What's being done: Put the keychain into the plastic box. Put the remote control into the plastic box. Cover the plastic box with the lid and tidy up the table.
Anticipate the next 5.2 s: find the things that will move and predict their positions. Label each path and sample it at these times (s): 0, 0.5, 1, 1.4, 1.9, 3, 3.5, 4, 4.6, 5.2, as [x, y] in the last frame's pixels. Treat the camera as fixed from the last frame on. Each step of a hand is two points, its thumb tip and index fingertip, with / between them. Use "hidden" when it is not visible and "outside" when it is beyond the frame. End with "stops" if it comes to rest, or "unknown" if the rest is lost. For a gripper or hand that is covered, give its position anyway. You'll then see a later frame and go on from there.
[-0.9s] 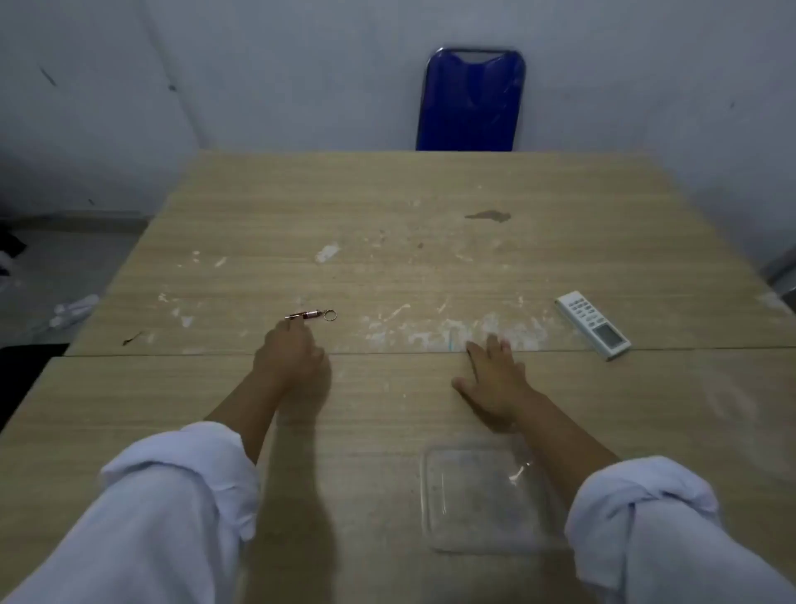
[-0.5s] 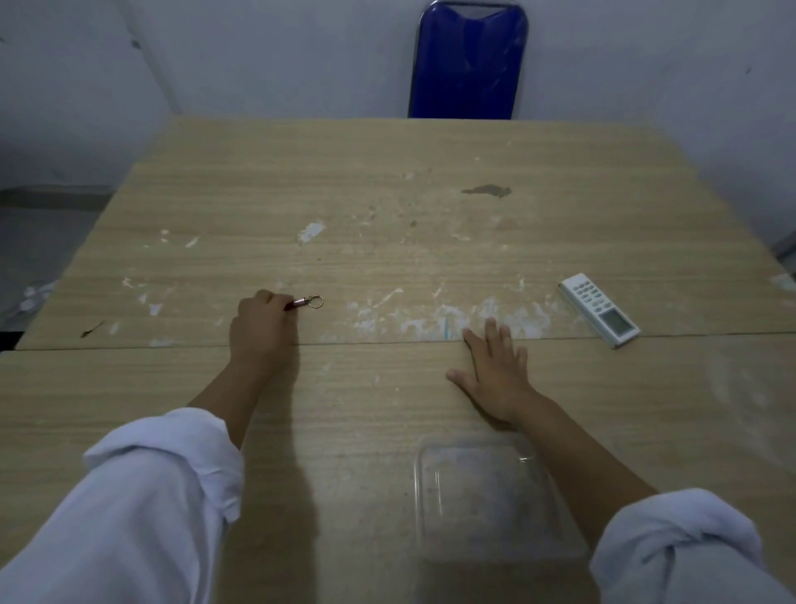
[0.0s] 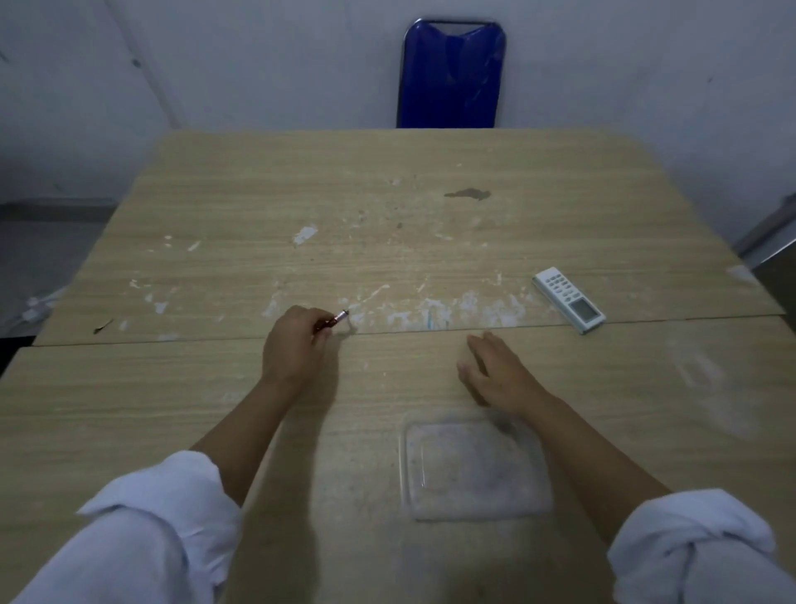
red and silver keychain: [331, 321] [456, 423] [457, 431] [449, 428] stops
white remote control: [570, 299] [570, 299] [570, 299] [570, 299] [565, 298] [465, 478] stops
translucent plastic lid: [711, 377] [711, 377] [711, 377] [711, 377] [711, 377] [711, 377] [711, 377] [711, 377] [690, 378] [620, 376]
left hand: [324, 333]/[330, 319] [445, 426]/[456, 416] [457, 444]/[454, 439] [417, 408]/[425, 397] [385, 405]/[396, 395] [392, 463]/[395, 457] [387, 453]/[384, 437] [610, 455]/[604, 438] [622, 471]/[605, 446] [534, 380]/[525, 379]
right hand: [460, 362]/[469, 336] [525, 412]/[517, 402] [525, 415]/[521, 424] [574, 348]/[565, 341] [577, 326]/[584, 304] [512, 487]/[492, 465] [523, 459]/[511, 449] [747, 433]/[738, 438] [763, 429]/[761, 429] [694, 414]/[675, 395]

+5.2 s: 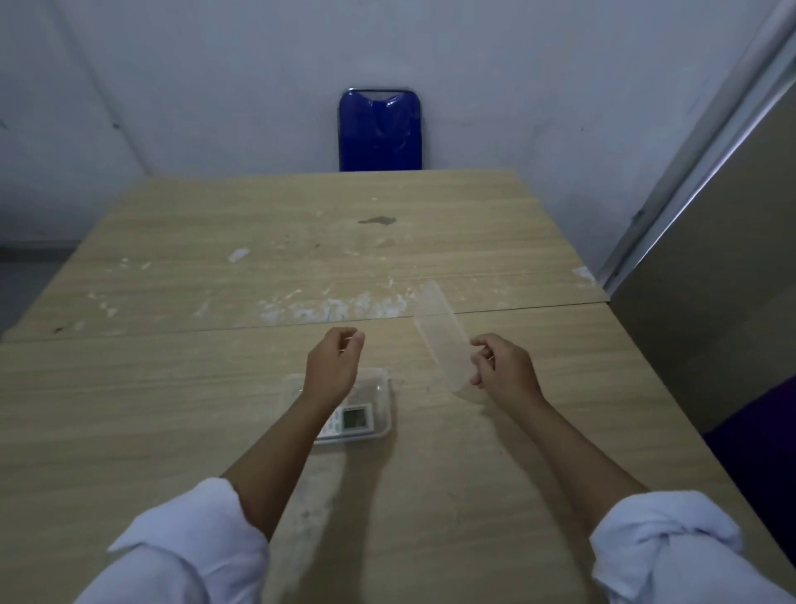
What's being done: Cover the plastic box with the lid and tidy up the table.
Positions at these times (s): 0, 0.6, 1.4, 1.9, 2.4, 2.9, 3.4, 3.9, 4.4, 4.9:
red and silver keychain: [328, 388] [328, 388] [328, 388] [328, 388] [328, 388] [328, 388] [328, 388] [303, 389] [144, 368] [77, 377]
white remote control: [338, 421] [338, 421] [338, 421] [338, 421] [338, 421] [338, 421] [338, 421] [315, 417] [181, 368] [121, 372]
clear plastic box: [338, 407] [338, 407] [338, 407] [338, 407] [338, 407] [338, 407] [338, 407] [313, 406] [164, 366] [99, 370]
translucent plastic lid: [445, 339] [331, 376] [332, 403] [329, 403] [330, 403] [327, 404] [332, 404] [312, 400] [162, 361] [97, 366]
left hand: [357, 332]/[360, 336] [279, 391]/[278, 381] [273, 425]/[274, 410] [298, 400]/[281, 363] [303, 404]/[296, 371] [307, 400]/[302, 366] [318, 405]/[314, 371] [258, 399]/[260, 403] [128, 406]/[135, 406] [85, 417]/[85, 411]
right hand: [480, 356]/[471, 345] [375, 401]/[374, 395] [385, 418]/[388, 399] [354, 390]/[368, 356] [349, 397]/[367, 361] [345, 399]/[356, 361] [347, 400]/[357, 370] [369, 396]/[369, 393] [248, 374]/[263, 351] [265, 400]/[282, 363]

